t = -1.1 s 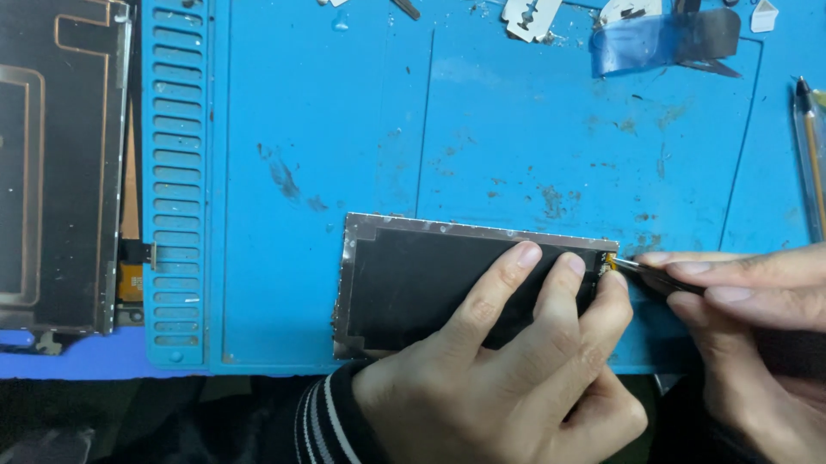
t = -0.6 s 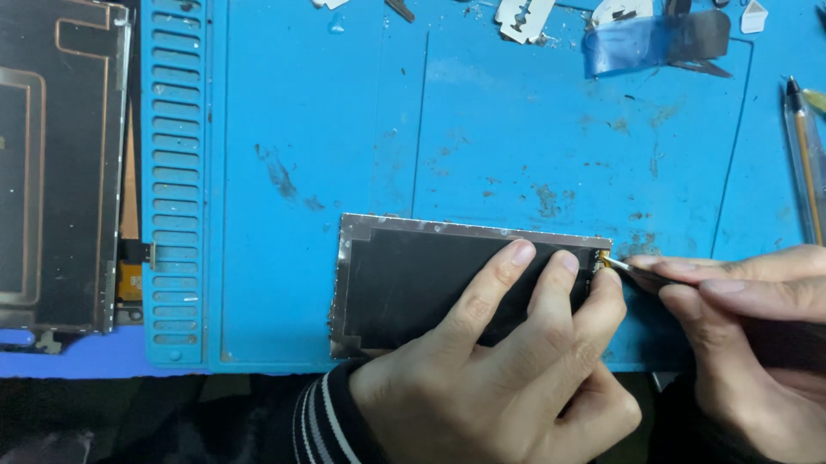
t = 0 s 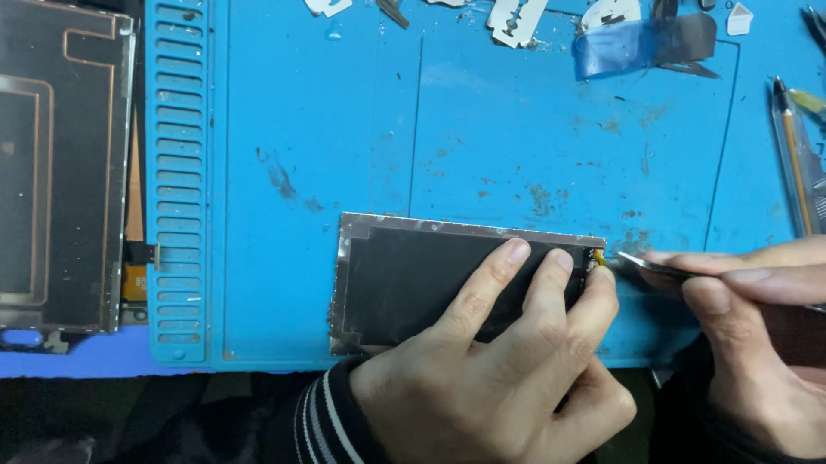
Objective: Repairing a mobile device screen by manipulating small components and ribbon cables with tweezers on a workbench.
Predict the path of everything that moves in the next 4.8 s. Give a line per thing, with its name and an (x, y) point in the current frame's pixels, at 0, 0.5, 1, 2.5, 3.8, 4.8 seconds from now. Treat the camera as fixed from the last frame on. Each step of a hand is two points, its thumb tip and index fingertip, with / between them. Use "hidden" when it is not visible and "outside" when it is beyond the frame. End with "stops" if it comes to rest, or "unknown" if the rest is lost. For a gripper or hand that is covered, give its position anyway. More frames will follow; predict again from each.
black metal tweezers: (681, 275) (665, 283) (659, 279) (690, 279) (692, 269) (687, 284)
right hand: (705, 284)/(727, 280) (673, 304)/(699, 287) (668, 298)/(719, 279) (672, 282)/(736, 267) (678, 271)/(730, 256) (663, 297)/(729, 282)

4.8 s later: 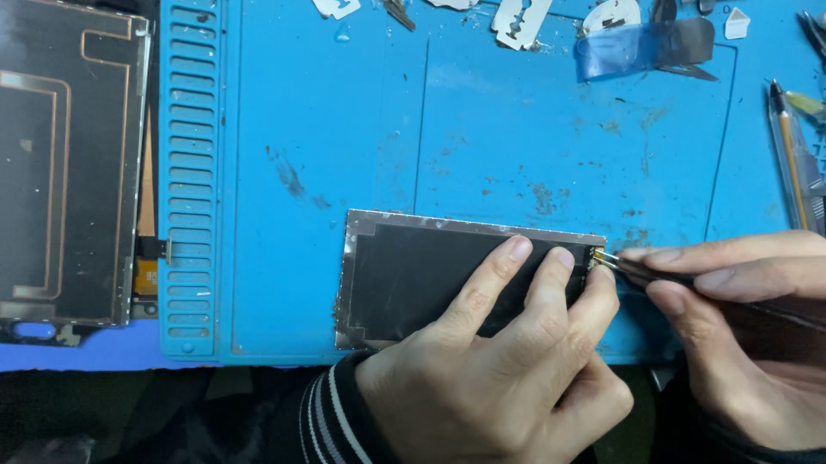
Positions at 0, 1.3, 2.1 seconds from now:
black metal tweezers: (684, 281) (703, 269) outside
left hand: (594, 331)/(563, 360) (601, 346)/(572, 359) outside
right hand: (661, 295)/(725, 278) (726, 276)/(780, 256) (723, 359)/(800, 365)

